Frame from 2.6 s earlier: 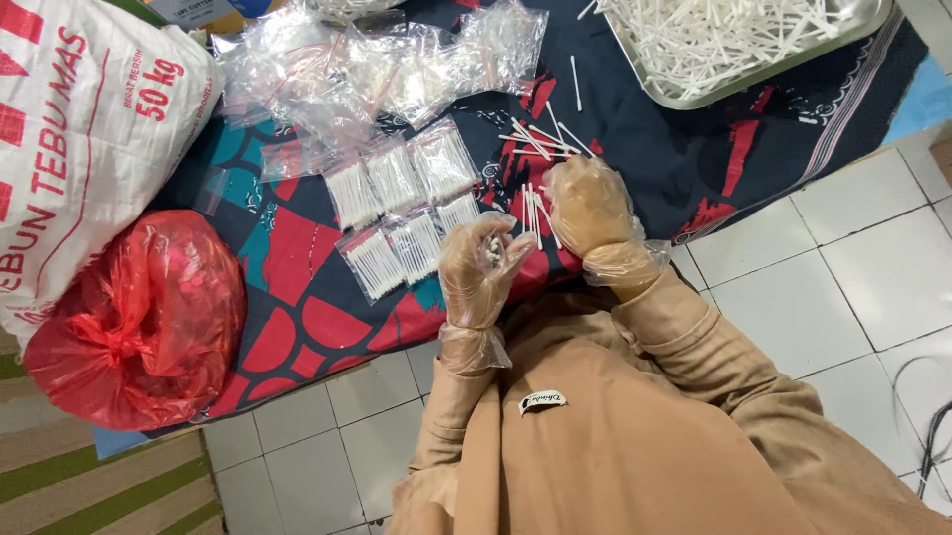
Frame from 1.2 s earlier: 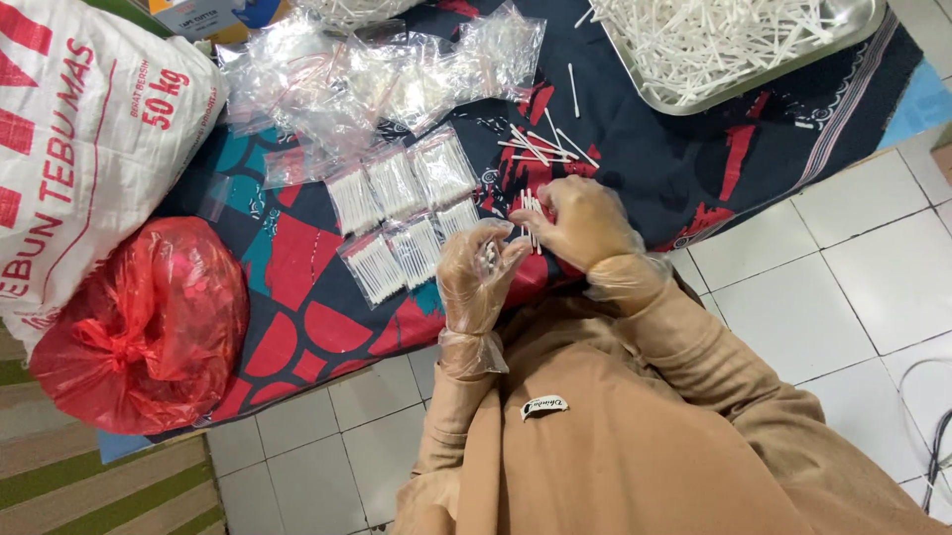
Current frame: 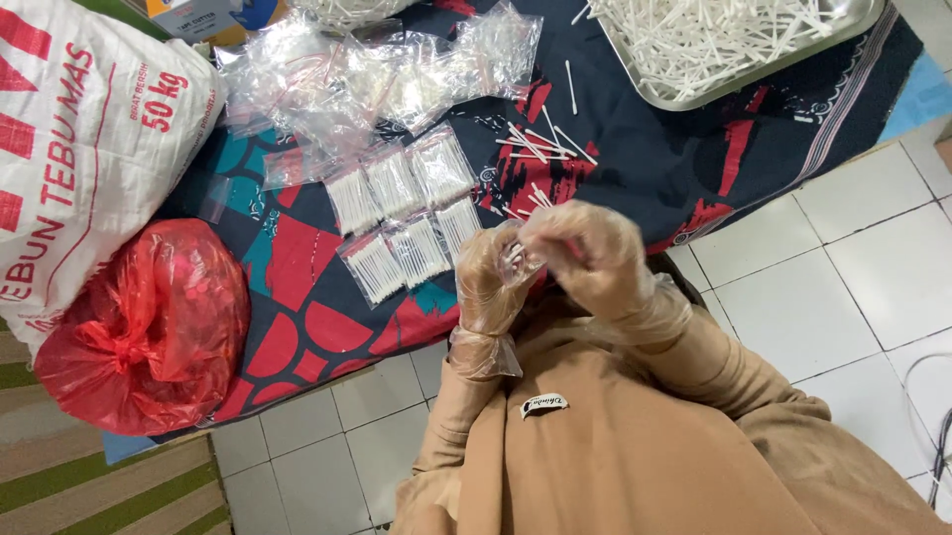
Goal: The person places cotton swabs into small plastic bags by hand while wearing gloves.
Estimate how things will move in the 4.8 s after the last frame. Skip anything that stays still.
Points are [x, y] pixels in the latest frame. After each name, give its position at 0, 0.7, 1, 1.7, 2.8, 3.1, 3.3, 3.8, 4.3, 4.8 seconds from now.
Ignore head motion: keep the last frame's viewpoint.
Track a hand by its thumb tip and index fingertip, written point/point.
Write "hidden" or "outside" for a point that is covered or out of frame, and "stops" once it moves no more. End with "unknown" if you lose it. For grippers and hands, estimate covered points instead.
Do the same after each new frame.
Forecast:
small clear zip bag of swabs: [515, 260] [488, 254] [495, 252] [522, 259] [504, 255] [507, 254] [506, 254] [514, 254] [502, 256] [492, 253]
small bunch of cotton swabs: [540, 199] [541, 199] [541, 201] [531, 250] hidden hidden hidden hidden hidden hidden
white cotton swab: hidden hidden hidden hidden [544, 188] [543, 193] [547, 192] [538, 229] hidden hidden
left hand: [544, 249]/[520, 231] [525, 241]/[502, 231] [532, 243]/[510, 234] [549, 247]/[518, 219] [539, 241]/[520, 228] [547, 244]/[523, 230] [548, 243]/[525, 230] [552, 244]/[527, 231] [538, 244]/[520, 235] [526, 239]/[506, 231]
right hand: [523, 240]/[530, 235] [543, 213]/[547, 197] [559, 196]/[557, 190] [530, 238]/[538, 230] [556, 196]/[564, 193] [558, 202]/[562, 203] [564, 194]/[564, 192] [553, 210]/[558, 197] [533, 208]/[527, 206] [552, 192]/[558, 192]

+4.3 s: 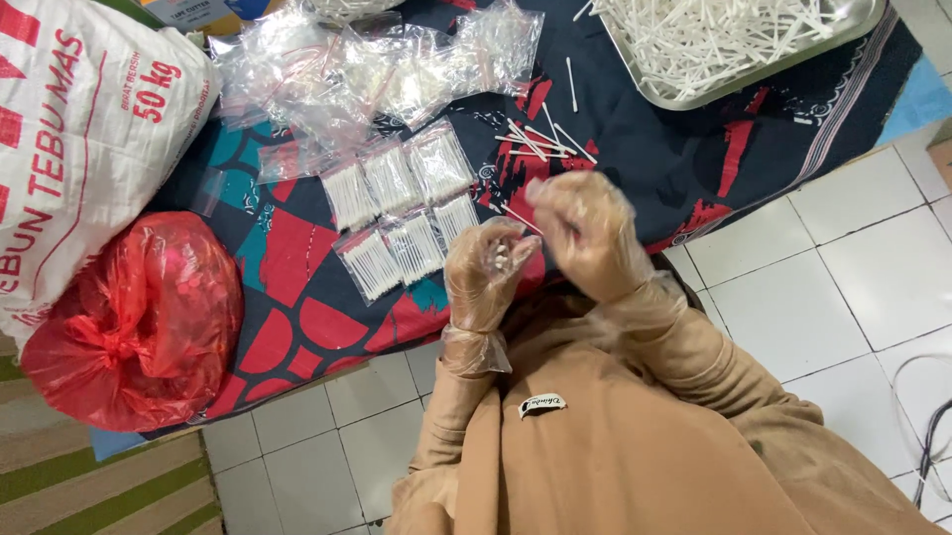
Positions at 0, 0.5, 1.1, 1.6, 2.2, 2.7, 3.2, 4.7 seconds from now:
white cotton swab: hidden [543, 186] [551, 208] hidden hidden hidden hidden hidden
white cotton swab: hidden hidden hidden hidden hidden [566, 171] [525, 245] hidden
white cotton swab: hidden hidden [545, 195] [545, 195] [545, 195] [545, 195] [545, 195] [550, 229]
right hand: [534, 206]/[528, 204] [551, 191]/[557, 190] [555, 190]/[573, 158] [512, 236]/[515, 230] [544, 199]/[554, 192] [570, 177]/[559, 156] [520, 235]/[525, 223] [546, 203]/[552, 192]

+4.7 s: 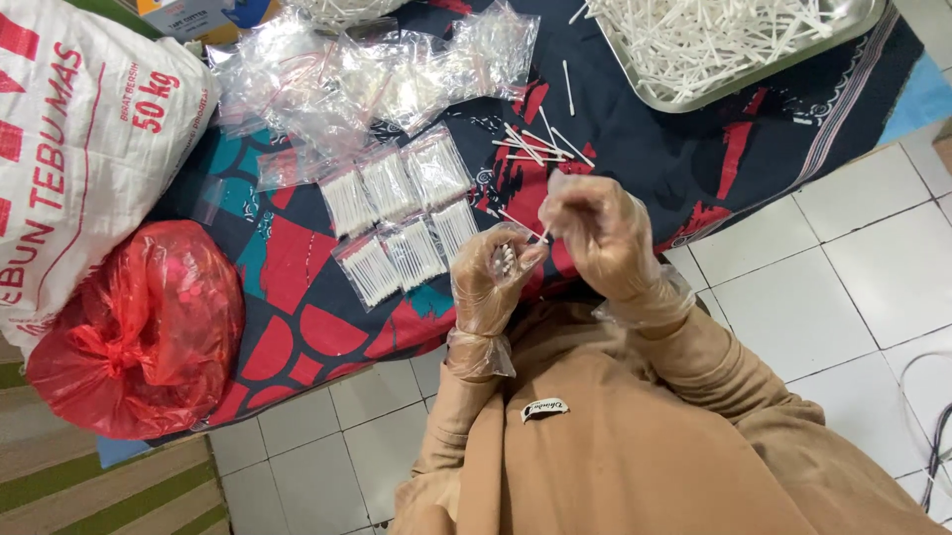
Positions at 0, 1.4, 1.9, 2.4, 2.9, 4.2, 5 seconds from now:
small clear zip bag of swabs: [506, 259] [493, 261] [502, 256] [515, 261] [512, 263] [521, 241] [539, 249]
white cotton swab: [521, 224] [520, 225] [532, 237] [539, 239] [549, 241] hidden hidden
left hand: [546, 247]/[525, 235] [526, 249]/[508, 238] [526, 240]/[516, 234] [538, 253]/[535, 241] [548, 249]/[535, 237] [528, 251]/[527, 258] [538, 263]/[534, 258]
right hand: [540, 209]/[546, 198] [544, 237]/[552, 229] [541, 237]/[542, 246] [519, 244]/[517, 238] [577, 214]/[576, 235] [534, 242]/[541, 228] [539, 253]/[559, 251]

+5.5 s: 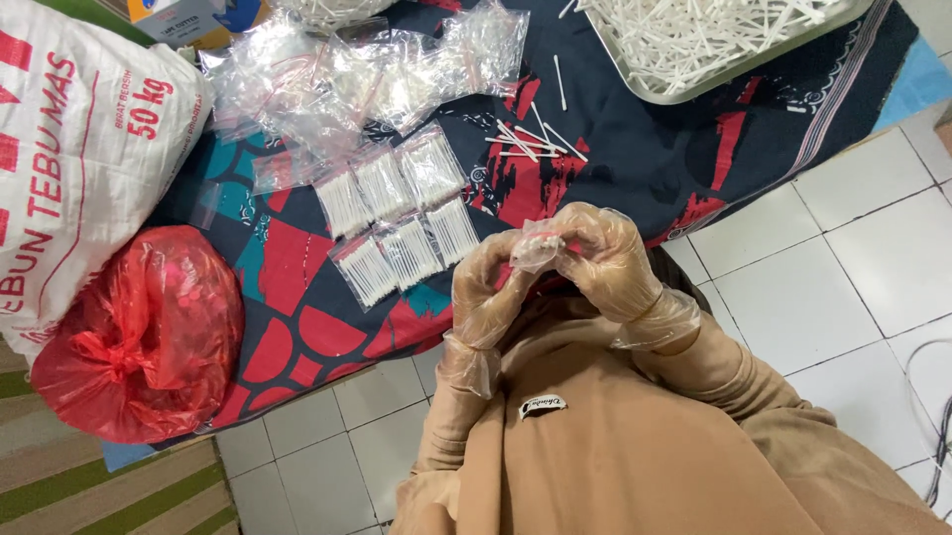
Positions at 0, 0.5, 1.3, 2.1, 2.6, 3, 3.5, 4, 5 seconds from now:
left hand: [539, 260]/[533, 249] [521, 254]/[535, 259] [531, 262]/[530, 254] [531, 267]/[532, 267] [524, 250]/[531, 250] [526, 252]/[536, 246] [536, 248]/[538, 246] stops
right hand: [538, 247]/[545, 235] [542, 251]/[553, 239] [550, 232]/[549, 211] [536, 249]/[531, 246] [542, 240]/[541, 233] [544, 244]/[543, 236] [552, 248]/[552, 245] [561, 236]/[560, 225] [546, 247]/[548, 233]

